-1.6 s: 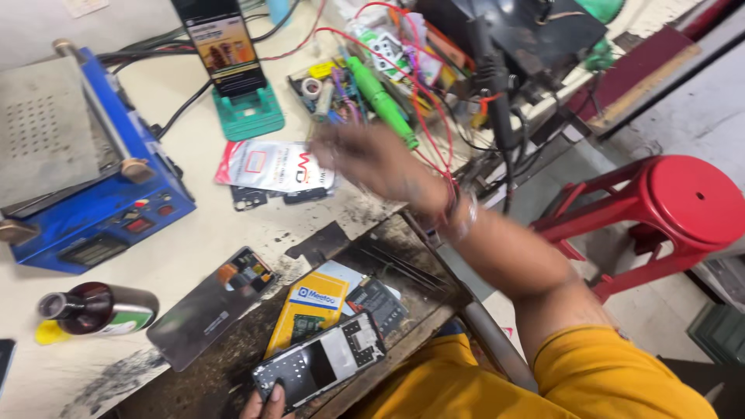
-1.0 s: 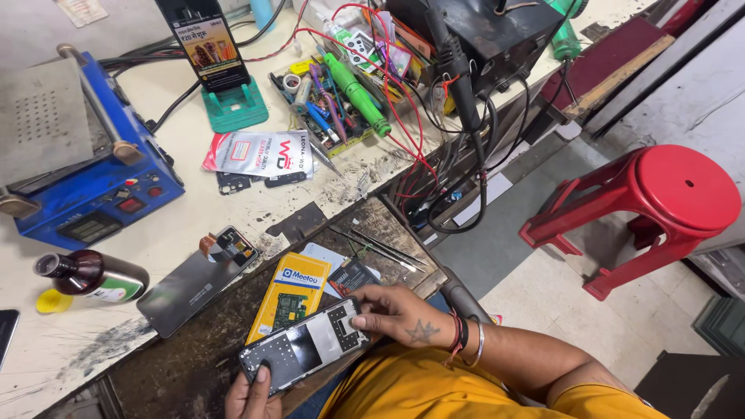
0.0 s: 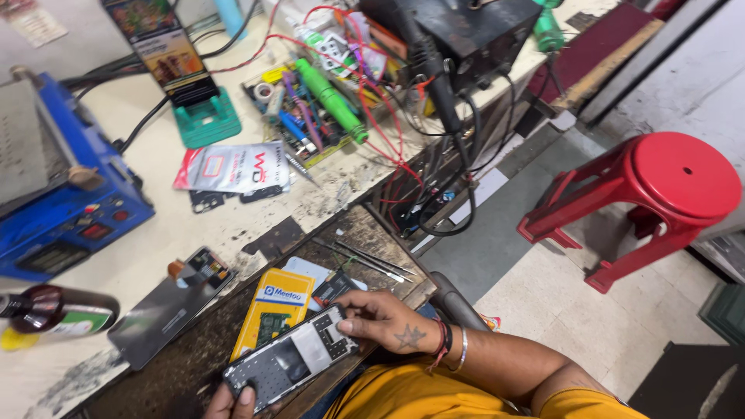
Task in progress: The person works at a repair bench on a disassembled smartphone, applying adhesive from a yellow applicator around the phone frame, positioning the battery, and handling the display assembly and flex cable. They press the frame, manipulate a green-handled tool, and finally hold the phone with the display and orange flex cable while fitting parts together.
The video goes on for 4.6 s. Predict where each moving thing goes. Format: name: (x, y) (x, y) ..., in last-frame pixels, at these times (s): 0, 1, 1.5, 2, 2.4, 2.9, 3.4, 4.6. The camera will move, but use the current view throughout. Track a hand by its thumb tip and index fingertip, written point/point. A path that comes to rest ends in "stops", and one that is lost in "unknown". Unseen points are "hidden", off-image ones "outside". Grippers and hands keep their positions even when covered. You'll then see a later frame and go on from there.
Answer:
smartphone frame: (292, 358) (286, 369) (364, 267) (365, 268) (328, 296) (252, 331) (244, 338) (258, 350)
yellow Meetoo package: (271, 314) (271, 314) (276, 325) (263, 328) (248, 336) (234, 345) (235, 340) (252, 351)
small green circuit board: (272, 327) (272, 327) (272, 327) (253, 345) (215, 354) (165, 366) (158, 373) (158, 373)
left hand: (248, 374)/(249, 346) (273, 407)/(244, 372) (284, 378)/(232, 338) (265, 373)/(225, 341) (209, 380)/(203, 371) (216, 392)/(166, 374) (235, 394)/(181, 354) (242, 414)/(199, 358)
right hand: (344, 326)/(331, 317) (335, 336)/(325, 324) (410, 259)/(401, 245) (410, 259)/(402, 249) (362, 268)/(352, 258) (268, 297)/(269, 275) (303, 320)/(257, 275) (320, 335)/(274, 289)

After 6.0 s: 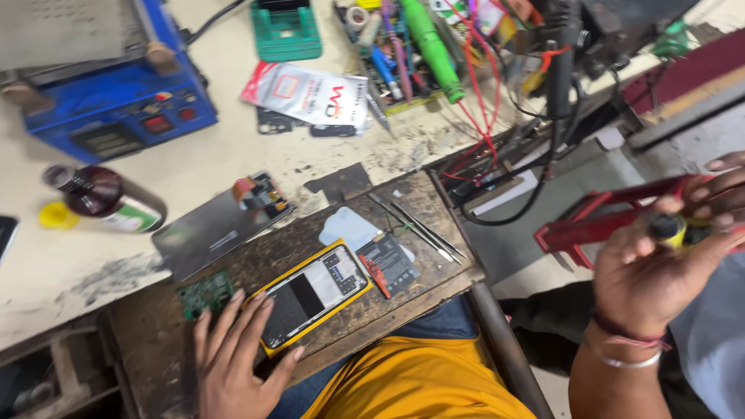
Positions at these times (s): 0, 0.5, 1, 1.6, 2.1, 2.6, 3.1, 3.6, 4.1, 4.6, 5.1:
yellow adhesive tube: (684, 229) (395, 291) (396, 291) (387, 303) (424, 294) (423, 299) (430, 299) (424, 277) (430, 283) (432, 287) (428, 273)
black adhesive tube cap: (660, 226) (361, 308) (367, 309) (358, 315) (396, 306) (391, 312) hidden hidden hidden hidden hidden
left hand: (296, 349)/(265, 300) (376, 307)/(366, 280) (391, 309)/(374, 278) (379, 308)/(380, 293) (404, 332)/(405, 310) (390, 317)/(384, 301) (389, 298)/(384, 313) (386, 293)/(386, 276) (381, 290)/(382, 293) (384, 287)/(376, 290) (390, 286)/(386, 261)
right hand: (743, 238)/(685, 210) (401, 303)/(400, 285) (406, 297)/(394, 282) (396, 321)/(383, 285) (425, 303)/(417, 280) (421, 313)/(412, 287) (423, 300)/(417, 283) (419, 294)/(414, 269) (425, 292)/(420, 277) (431, 288)/(423, 271) (425, 286)/(420, 262)

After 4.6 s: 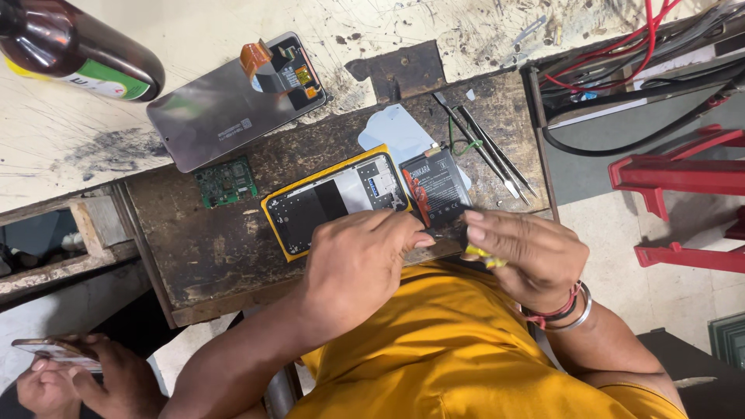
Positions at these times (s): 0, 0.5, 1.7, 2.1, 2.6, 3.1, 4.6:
yellow adhesive tube: (480, 251) (480, 233) (463, 264) (471, 247) (458, 272) (467, 250) (519, 225)
left hand: (419, 239)/(408, 241) (427, 243)/(428, 210) (426, 237)/(408, 266) (417, 256)/(416, 238) (417, 255)/(394, 279) (432, 270)/(412, 243) (385, 255)/(383, 245)
right hand: (477, 246)/(473, 227) (469, 242)/(472, 212) (469, 257)/(455, 243) (461, 257)/(462, 228) (469, 265)/(446, 256) (461, 257)/(462, 229) (515, 238)/(515, 216)

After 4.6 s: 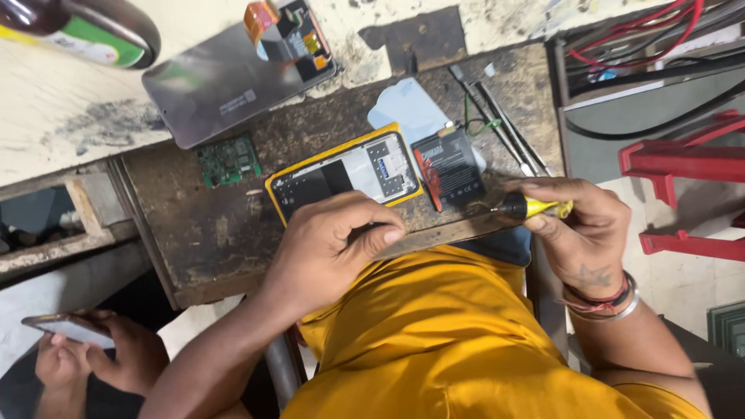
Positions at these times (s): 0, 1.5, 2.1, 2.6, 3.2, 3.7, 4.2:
yellow adhesive tube: (536, 207) (587, 179) (572, 187) outside hidden (548, 224) outside
green-handled soldering iron: hidden hidden hidden hidden hidden (553, 85) (564, 122)
left hand: (396, 236)/(393, 226) (550, 186)/(553, 163) (527, 190)/(534, 178) (482, 194)/(480, 184) (512, 187)/(512, 169) (574, 156)/(604, 147) (536, 168)/(555, 120)
right hand: (530, 221)/(531, 198) (564, 195)/(577, 161) (562, 197)/(576, 168) outside unknown

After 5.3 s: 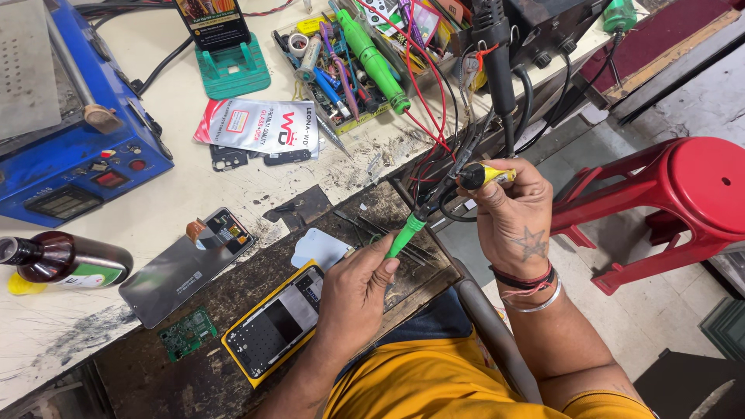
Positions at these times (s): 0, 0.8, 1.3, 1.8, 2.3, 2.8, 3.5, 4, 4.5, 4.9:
yellow adhesive tube: (488, 176) (490, 177) (491, 177) (485, 181) (490, 186) (489, 183) (490, 184) (490, 183) (486, 208) (483, 208)
right hand: (484, 184)/(485, 166) (487, 183)/(488, 168) (487, 185)/(489, 169) (486, 190)/(493, 178) (491, 195)/(501, 180) (487, 194)/(499, 179) (489, 195)/(499, 178) (490, 194)/(500, 177) (482, 199)/(493, 203) (494, 201)/(489, 203)

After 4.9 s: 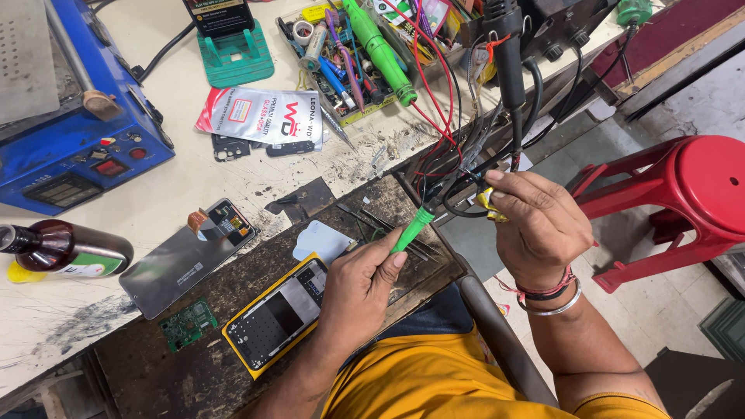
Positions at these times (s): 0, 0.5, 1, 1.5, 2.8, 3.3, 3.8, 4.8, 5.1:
yellow adhesive tube: (491, 200) (511, 180) (439, 227) (443, 251) (340, 305) (348, 277) (392, 280) (293, 290) (274, 298)
green-handled soldering iron: (418, 223) (415, 219) (409, 195) (421, 203) hidden hidden hidden hidden hidden
left hand: (404, 254)/(403, 230) (402, 249)/(403, 224) (436, 254)/(424, 222) (436, 261)/(440, 244) (333, 305)/(339, 287) (338, 292)/(349, 287) (379, 312)/(371, 290) (284, 352)/(228, 295) (279, 351)/(219, 295)
right hand: (502, 193)/(498, 195) (492, 183)/(517, 179) (445, 238)/(443, 219) (468, 242)/(434, 232) outside (485, 136)/(476, 114) (398, 287)/(392, 273) (296, 301)/(276, 287) (282, 305)/(258, 296)

